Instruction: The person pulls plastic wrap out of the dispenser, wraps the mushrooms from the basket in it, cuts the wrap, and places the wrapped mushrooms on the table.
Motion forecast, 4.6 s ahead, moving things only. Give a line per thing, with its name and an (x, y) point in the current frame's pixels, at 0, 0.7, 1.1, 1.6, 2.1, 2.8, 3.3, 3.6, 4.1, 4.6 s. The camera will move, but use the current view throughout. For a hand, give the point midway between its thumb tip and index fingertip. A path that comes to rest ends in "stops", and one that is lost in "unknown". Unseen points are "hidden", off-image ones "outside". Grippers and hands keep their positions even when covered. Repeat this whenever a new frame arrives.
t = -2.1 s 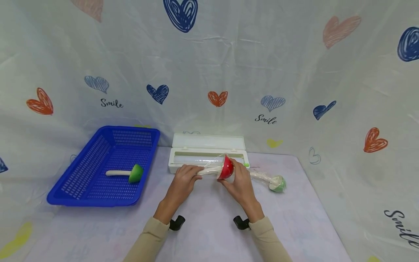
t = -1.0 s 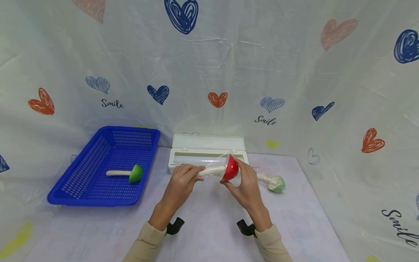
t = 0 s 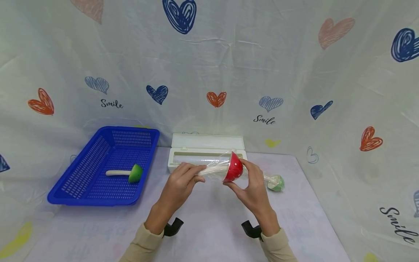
red-capped toy mushroom: (228, 169) (222, 179) (219, 186) (215, 187) (210, 184) (208, 184) (218, 183) stops
clear plastic wrap sheet: (217, 163) (213, 175) (210, 182) (209, 177) (207, 178) (207, 179) (229, 180) stops
left hand: (203, 175) (202, 191) (201, 196) (194, 192) (191, 193) (190, 187) (210, 173) (225, 167) (239, 165) (244, 164)
right hand: (231, 173) (228, 186) (224, 191) (217, 189) (213, 186) (217, 180) (239, 163) stops

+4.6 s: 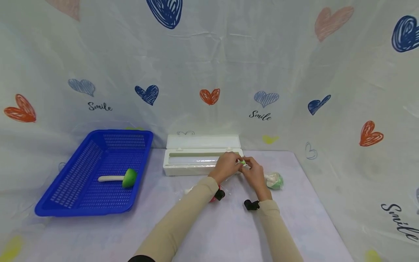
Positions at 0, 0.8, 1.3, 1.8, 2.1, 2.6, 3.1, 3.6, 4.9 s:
green sliding cutter: (242, 162) (240, 162) (239, 163) (232, 163) (231, 163) (228, 163) (226, 163) (217, 163) (194, 164)
left hand: (241, 163) (237, 163) (234, 164) (229, 164) (230, 164) (227, 164) (224, 165) (214, 165) (191, 166)

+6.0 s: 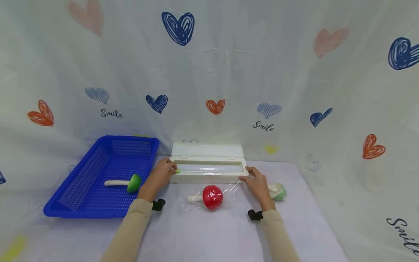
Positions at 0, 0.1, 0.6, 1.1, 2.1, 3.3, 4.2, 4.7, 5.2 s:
clear plastic wrap sheet: (211, 194) (211, 194) (211, 194) (211, 197) (206, 199) (198, 195) (199, 196) stops
left hand: (175, 172) (171, 173) (166, 171) (191, 199) (188, 206) (182, 196) (183, 201) stops
right hand: (242, 173) (240, 174) (241, 173) (240, 174) (220, 201) (212, 195) (215, 194) (217, 190) (225, 188)

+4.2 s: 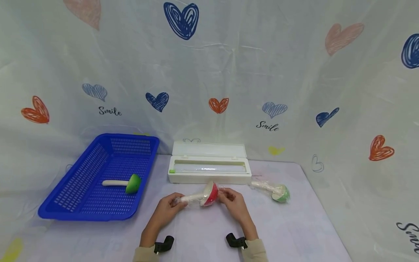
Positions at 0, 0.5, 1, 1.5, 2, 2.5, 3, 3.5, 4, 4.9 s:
red-capped toy mushroom: (205, 196) (205, 196) (204, 197) (203, 205) (203, 204) (206, 201) (208, 199) (206, 199) (207, 200) (264, 213)
clear plastic wrap sheet: (200, 197) (201, 198) (202, 198) (201, 204) (200, 203) (203, 202) (204, 201) (203, 201) (205, 202) (263, 215)
left hand: (184, 202) (184, 203) (181, 204) (184, 203) (183, 203) (183, 202) (182, 205) (182, 205) (183, 202) (238, 208)
right hand: (217, 195) (219, 192) (227, 189) (220, 195) (214, 200) (218, 196) (219, 195) (218, 196) (220, 197) (279, 215)

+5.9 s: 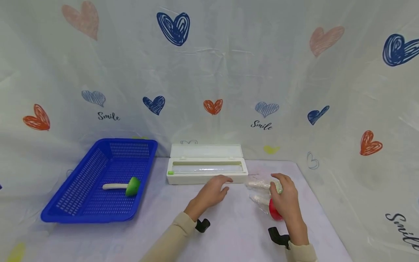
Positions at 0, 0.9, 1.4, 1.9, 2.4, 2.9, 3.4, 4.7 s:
left hand: (229, 187) (188, 174) (192, 168) (191, 168) (191, 168) (188, 168) (186, 167) (188, 172)
right hand: (272, 182) (221, 174) (220, 170) (221, 166) (221, 165) (222, 166) stops

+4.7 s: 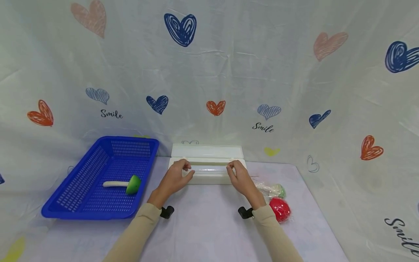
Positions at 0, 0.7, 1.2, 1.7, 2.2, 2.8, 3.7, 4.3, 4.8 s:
clear plastic wrap sheet: (210, 172) (210, 171) (210, 172) (210, 173) (213, 175) (213, 181) (215, 182) (214, 186) (213, 188)
left hand: (189, 172) (189, 175) (189, 178) (187, 173) (188, 181) (189, 191) (190, 192) (187, 194) (186, 196)
right hand: (225, 169) (225, 174) (227, 176) (228, 176) (232, 181) (234, 188) (239, 188) (240, 192) (239, 193)

